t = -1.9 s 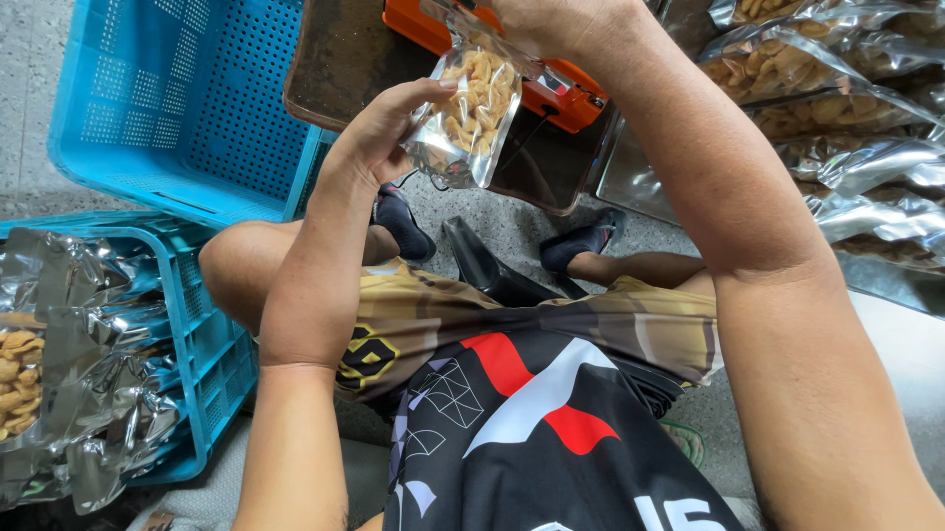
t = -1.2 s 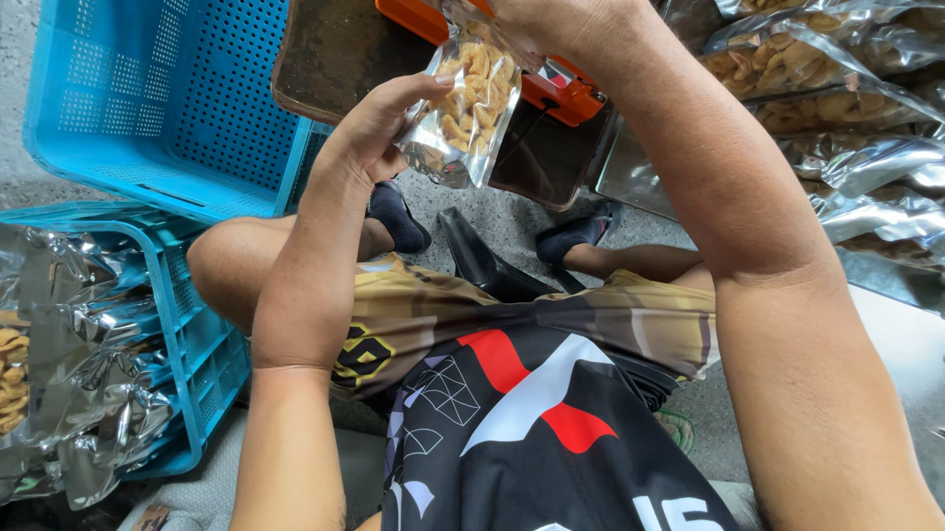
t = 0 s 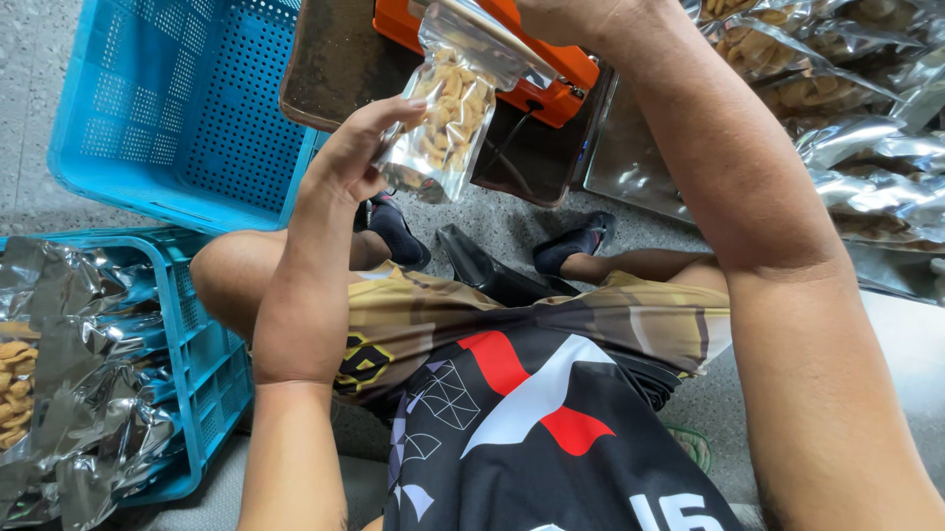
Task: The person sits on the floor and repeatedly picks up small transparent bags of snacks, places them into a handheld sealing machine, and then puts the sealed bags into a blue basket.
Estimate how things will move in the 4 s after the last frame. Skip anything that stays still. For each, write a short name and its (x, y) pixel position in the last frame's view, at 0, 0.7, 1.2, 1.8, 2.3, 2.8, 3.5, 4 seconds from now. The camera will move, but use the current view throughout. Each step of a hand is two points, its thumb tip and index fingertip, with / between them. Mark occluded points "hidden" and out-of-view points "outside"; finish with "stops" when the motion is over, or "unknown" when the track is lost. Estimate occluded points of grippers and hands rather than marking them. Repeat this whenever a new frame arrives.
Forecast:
clear foil snack bag: (452, 109) (392, 103) (311, 83) (266, 71) hidden hidden hidden hidden
clear foil snack bag: hidden hidden hidden hidden hidden hidden (721, 79) (642, 179)
left hand: (419, 103)/(437, 105) (368, 156)/(354, 51) unknown
right hand: (521, 15)/(539, 11) (443, 18)/(424, 12) unknown

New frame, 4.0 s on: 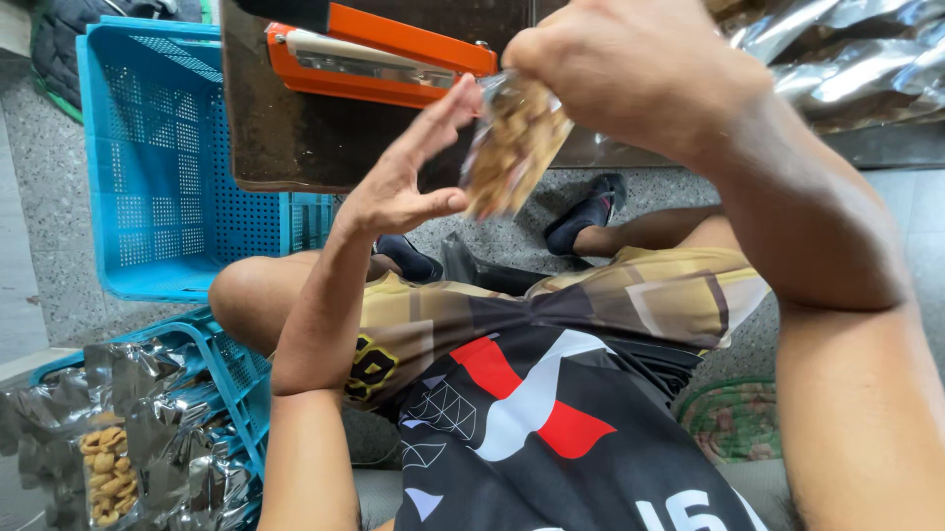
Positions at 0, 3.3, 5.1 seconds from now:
clear foil snack bag: (512, 142) (334, 149) (277, 160)
left hand: (466, 199)/(461, 93) (291, 161)/(339, 115) (265, 173)/(263, 174)
right hand: (553, 74)/(540, 70) (378, 24)/(381, 19) unknown

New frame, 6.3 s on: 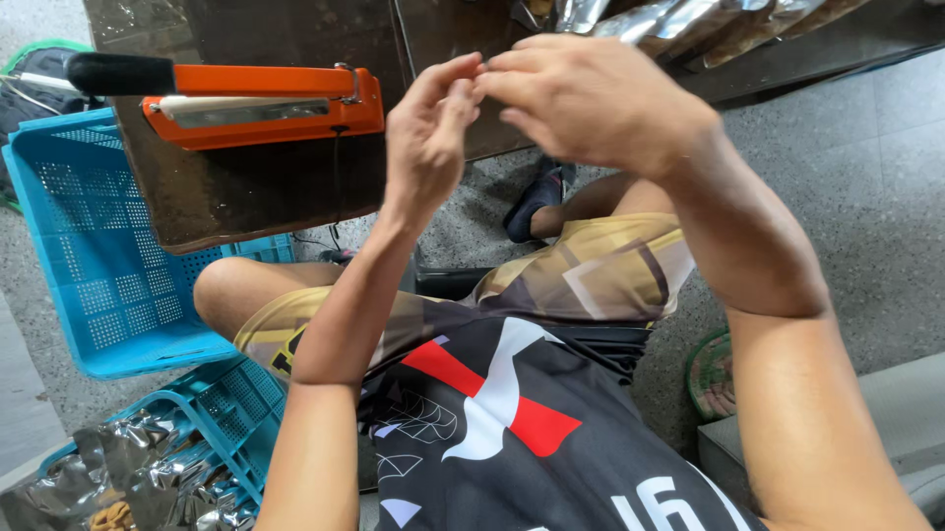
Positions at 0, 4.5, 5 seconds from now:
clear foil snack bag: hidden (124, 251) (193, 262)
left hand: (460, 82)/(473, 62) (112, 259)/(61, 244) unknown
right hand: (512, 117)/(490, 94) (102, 215)/(107, 209) unknown

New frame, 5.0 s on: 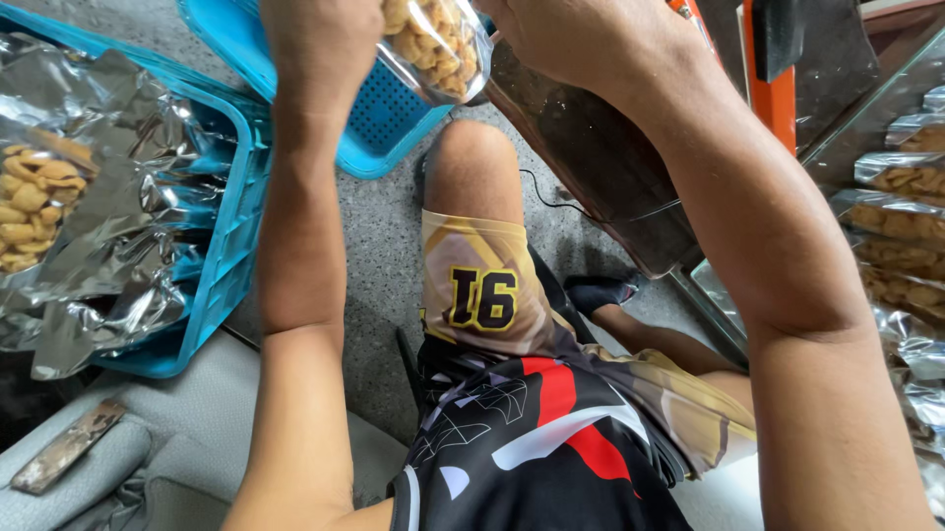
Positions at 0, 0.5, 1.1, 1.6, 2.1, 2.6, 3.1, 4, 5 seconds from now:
clear foil snack bag: (470, 75) (403, 59) hidden hidden hidden hidden hidden (428, 94) (428, 94)
clear foil snack bag: hidden hidden hidden hidden outside (846, 352) (701, 180) (730, 163) (737, 172)
orange heat sealer with lever: (731, 81) (731, 81) (731, 81) (731, 81) (731, 81) (731, 81) (734, 98) (737, 119) (730, 121)

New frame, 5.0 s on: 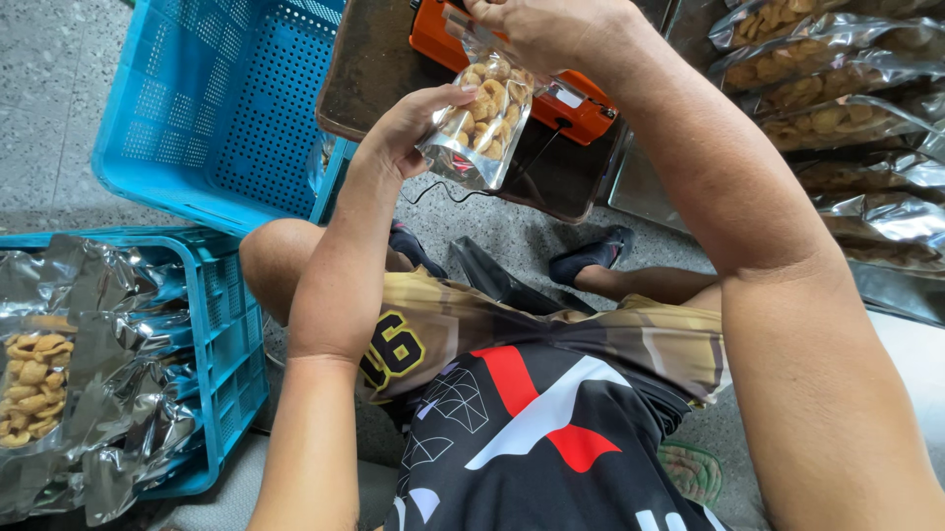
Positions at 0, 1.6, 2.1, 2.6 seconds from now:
clear foil snack bag: (484, 112) (162, 179) (287, 184) (282, 171)
left hand: (471, 92)/(484, 98) (185, 148)/(191, 160) (304, 185)/(280, 189) (274, 110)/(267, 119)

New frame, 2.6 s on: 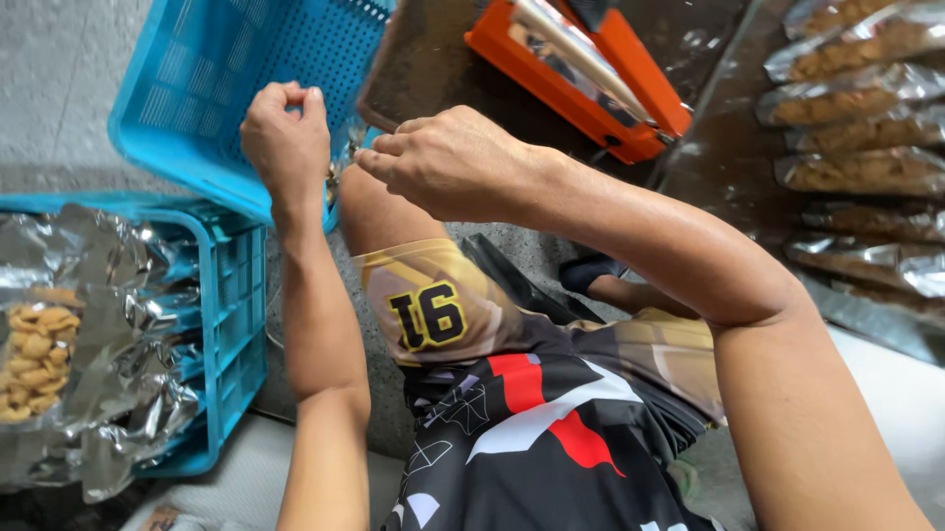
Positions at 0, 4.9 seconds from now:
left hand: (319, 96)/(310, 104) (506, 160)/(535, 119)
right hand: (396, 190)/(367, 154) (608, 59)/(606, 47)

